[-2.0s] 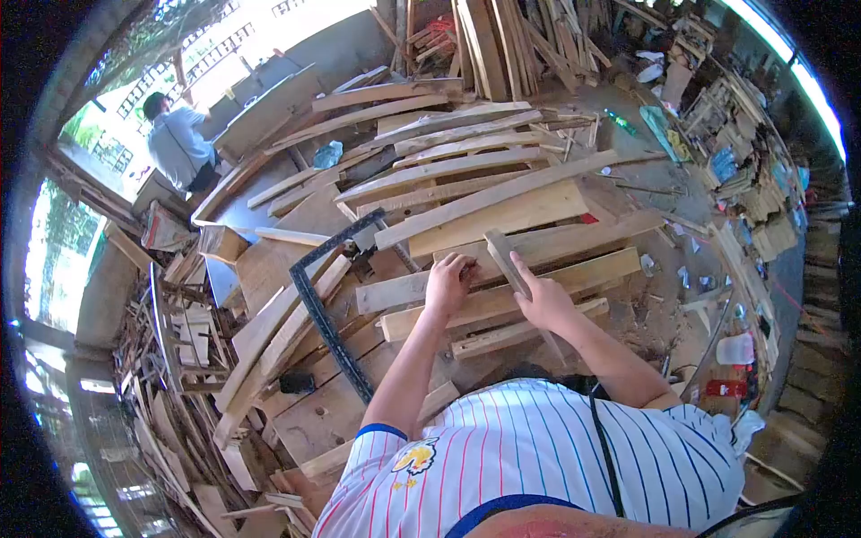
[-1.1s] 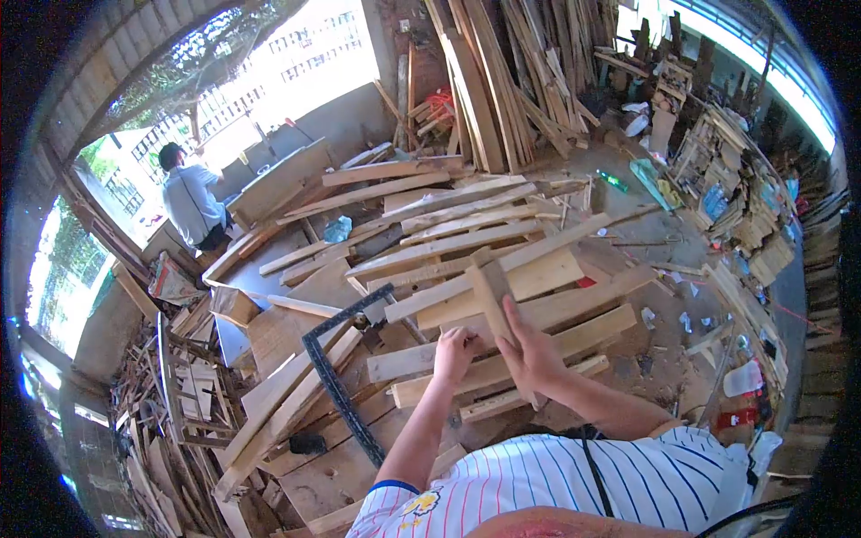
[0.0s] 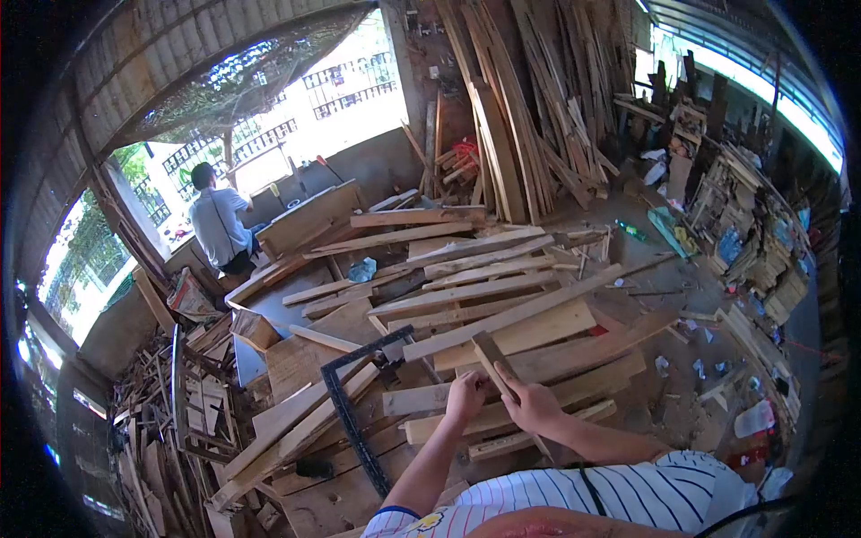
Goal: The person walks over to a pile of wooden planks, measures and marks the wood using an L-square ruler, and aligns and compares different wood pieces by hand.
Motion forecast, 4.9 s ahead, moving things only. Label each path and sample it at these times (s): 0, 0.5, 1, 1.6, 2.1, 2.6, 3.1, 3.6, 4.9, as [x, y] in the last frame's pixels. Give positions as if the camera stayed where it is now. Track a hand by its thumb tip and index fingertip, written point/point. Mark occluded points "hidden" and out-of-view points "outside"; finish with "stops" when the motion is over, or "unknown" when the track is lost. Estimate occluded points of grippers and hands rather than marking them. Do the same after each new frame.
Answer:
short wooden block: [510, 390] [507, 365] [513, 376] [692, 446] [692, 476] [727, 372] [746, 300] [710, 258] hidden
left hand: [491, 384]/[486, 379] [491, 385]/[490, 379] [488, 385]/[487, 382] [488, 382]/[483, 381] [489, 383]/[483, 364] [643, 258]/[637, 253] [775, 191]/[774, 189] [761, 162]/[763, 170] [561, 204]/[556, 208]
right hand: [503, 395]/[499, 358] [504, 382]/[504, 342] [515, 395]/[520, 355] [682, 457]/[694, 452] [687, 484]/[688, 486] [727, 377]/[727, 375] [751, 311]/[752, 308] [716, 266]/[714, 262] [629, 212]/[626, 213]

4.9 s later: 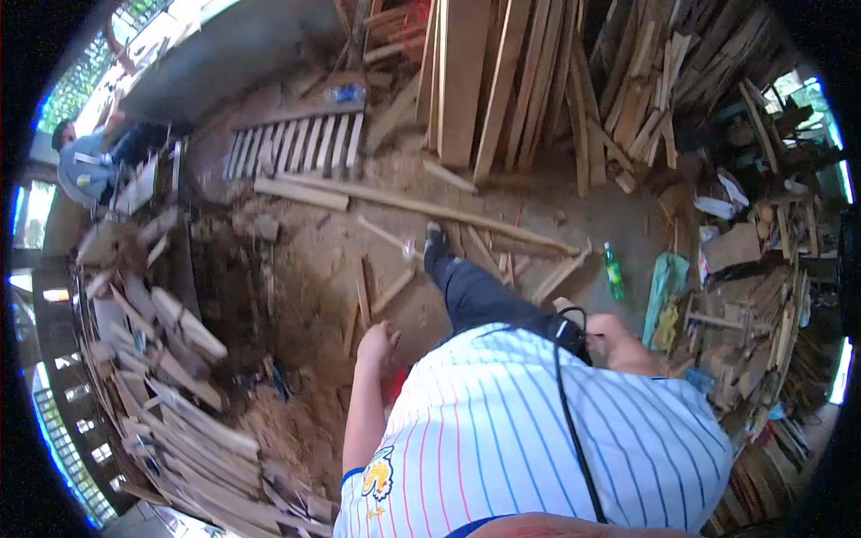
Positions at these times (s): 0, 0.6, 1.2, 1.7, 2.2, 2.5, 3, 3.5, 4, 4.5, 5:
short wooden block: hidden [534, 108] [498, 110] [469, 112] [454, 118] [441, 163] [376, 288] [398, 324] [417, 407] [435, 471] [421, 490]
left hand: [398, 332]/[392, 324] [315, 81]/[304, 71] outside outside [606, 32]/[601, 37] [545, 71]/[539, 71] [567, 137]/[540, 120] [521, 279]/[509, 259] [564, 367]/[550, 353] [574, 442]/[577, 430] [528, 514]/[533, 505]
right hand: [580, 341]/[576, 335] [534, 124]/[546, 119] [469, 64]/[481, 68] [479, 117]/[496, 124] [428, 120]/[427, 135] [412, 156]/[416, 171] [357, 284]/[353, 286] [381, 309]/[391, 322] [404, 406]/[399, 405] [431, 453]/[425, 452] [419, 480]/[414, 475]

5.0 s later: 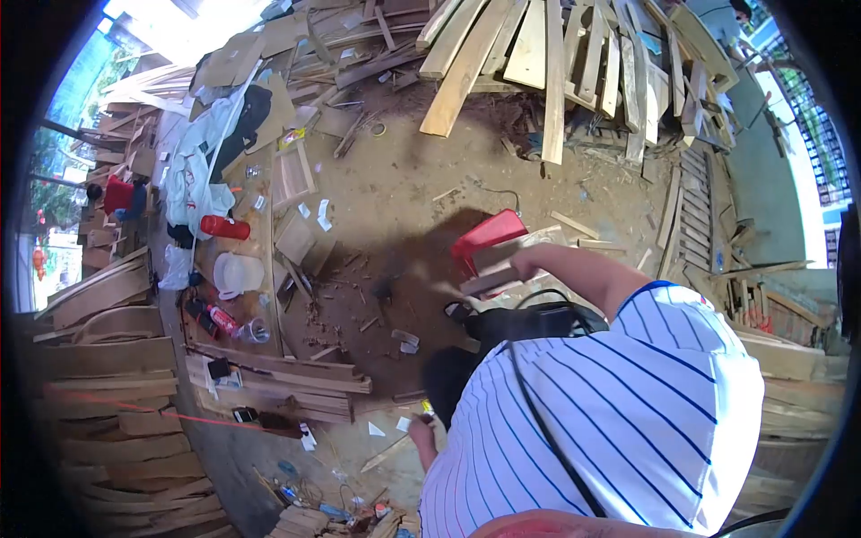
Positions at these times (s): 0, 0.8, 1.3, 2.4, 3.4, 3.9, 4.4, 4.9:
short wooden block: [495, 280] [345, 148] [455, 41] [499, 29] [507, 24] [508, 26] outside outside
left hand: [420, 408]/[427, 412] [277, 304]/[300, 310] [293, 199]/[295, 212] outside outside stops
right hand: [525, 283]/[524, 277] [352, 171]/[374, 157] [444, 35]/[467, 36] [476, 30]/[511, 34] [478, 27]/[508, 31] [477, 30]/[507, 35] outside outside

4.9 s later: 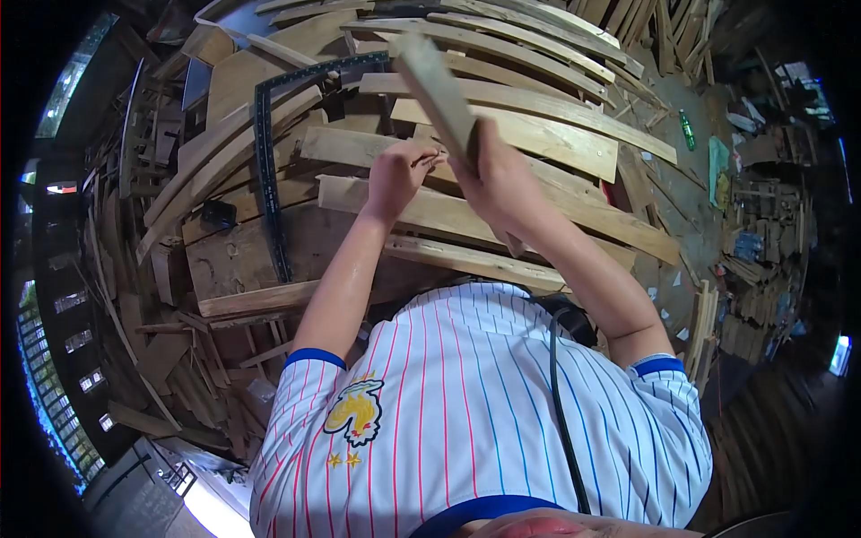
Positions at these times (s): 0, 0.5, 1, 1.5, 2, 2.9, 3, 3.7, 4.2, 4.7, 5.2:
short wooden block: [455, 128] [507, 152] [525, 161] [523, 160] [522, 161] [460, 154] [463, 145] [534, 162] [533, 162] [623, 189] [669, 239]
small metal nail: [436, 157] [442, 156] [447, 155] [434, 149] [446, 152] hidden hidden [445, 161] [436, 155] [375, 165] [393, 161]
left hand: [438, 160]/[435, 152] [443, 160]/[433, 155] [446, 159]/[440, 154] [430, 141]/[422, 145] [445, 152]/[433, 153] [443, 164]/[436, 158] [441, 160]/[437, 153] [448, 165]/[431, 162] [440, 155]/[427, 161] [386, 164]/[376, 168] [410, 163]/[399, 167]
right hand: [455, 163]/[473, 138] [497, 159]/[517, 151] [522, 157]/[521, 146] [522, 156]/[521, 144] [520, 157]/[519, 145] [464, 181]/[480, 151] [468, 178]/[485, 152] [534, 154]/[531, 148] [533, 154]/[532, 141] [616, 179]/[612, 187] [676, 224]/[667, 227]

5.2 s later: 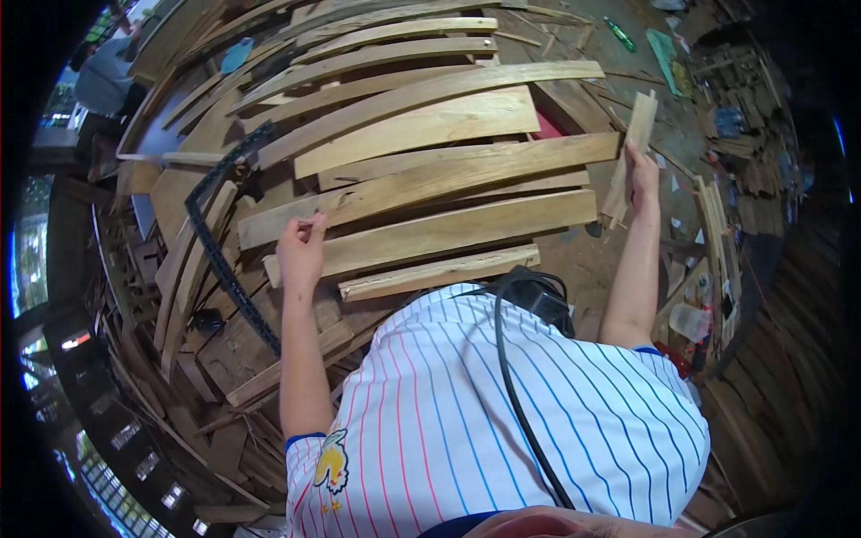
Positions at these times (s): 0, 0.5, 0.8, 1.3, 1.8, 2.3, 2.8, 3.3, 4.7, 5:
short wooden block: [630, 159] [622, 127] [605, 83] [591, 169] [600, 152] [573, 107] [549, 110] [475, 132] [420, 238] [420, 238]
curved tan plank with a knot: [430, 182] [446, 121] [413, 78] [406, 57] stops
curved pale grey plank: hidden [421, 190] [421, 190] [421, 190] [415, 187] [390, 155] [384, 137] [365, 143] [385, 133] [385, 133]
black metal L-square ruler: [200, 227] [200, 227] [200, 227] [200, 227] [200, 227] [200, 227] [200, 227] [200, 227] [248, 32] [476, 147]
small metal nail: [308, 222] hidden hidden hidden hidden hidden [252, 228] [236, 227] hidden hidden
left hand: [322, 217]/[318, 224] [275, 187]/[275, 199] [260, 163]/[260, 170] [255, 246]/[253, 252] [237, 249]/[239, 252] [209, 264]/[214, 262] [249, 219]/[252, 217] [247, 214]/[247, 218] [215, 296]/[183, 279] [348, 233]/[337, 193]
right hand: [629, 140]/[622, 147] [630, 95]/[622, 99] [606, 66]/[596, 72] [589, 168]/[583, 166] [599, 142]/[585, 140] [574, 89]/[556, 94] [545, 97]/[536, 95] [459, 134]/[467, 127] [459, 155]/[493, 98] [534, 165]/[538, 119]

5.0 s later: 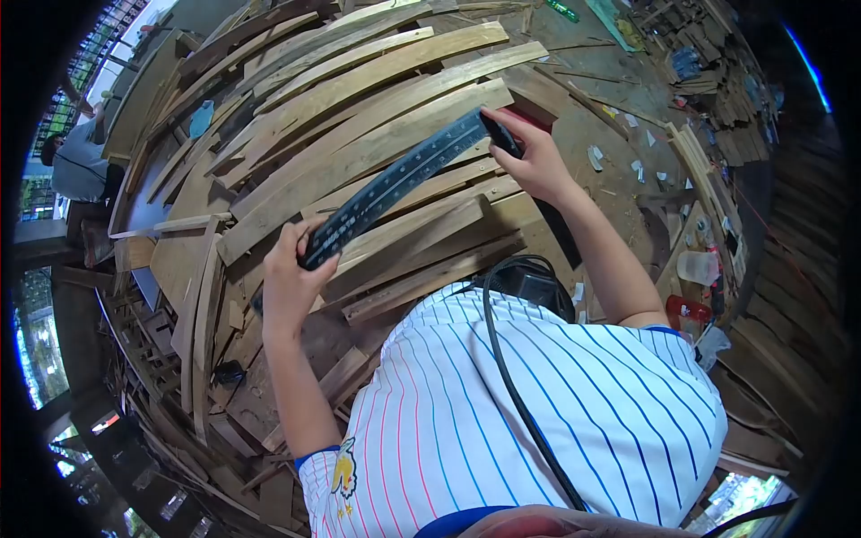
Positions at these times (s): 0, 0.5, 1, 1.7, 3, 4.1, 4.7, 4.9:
black metal L-square ruler: [437, 151] [453, 111] stops
left hand: [335, 257]/[317, 222] [281, 256]/[276, 261] [298, 271]/[296, 280] stops
right hand: [491, 152]/[482, 108] [502, 109]/[511, 86] [499, 99]/[501, 84] stops

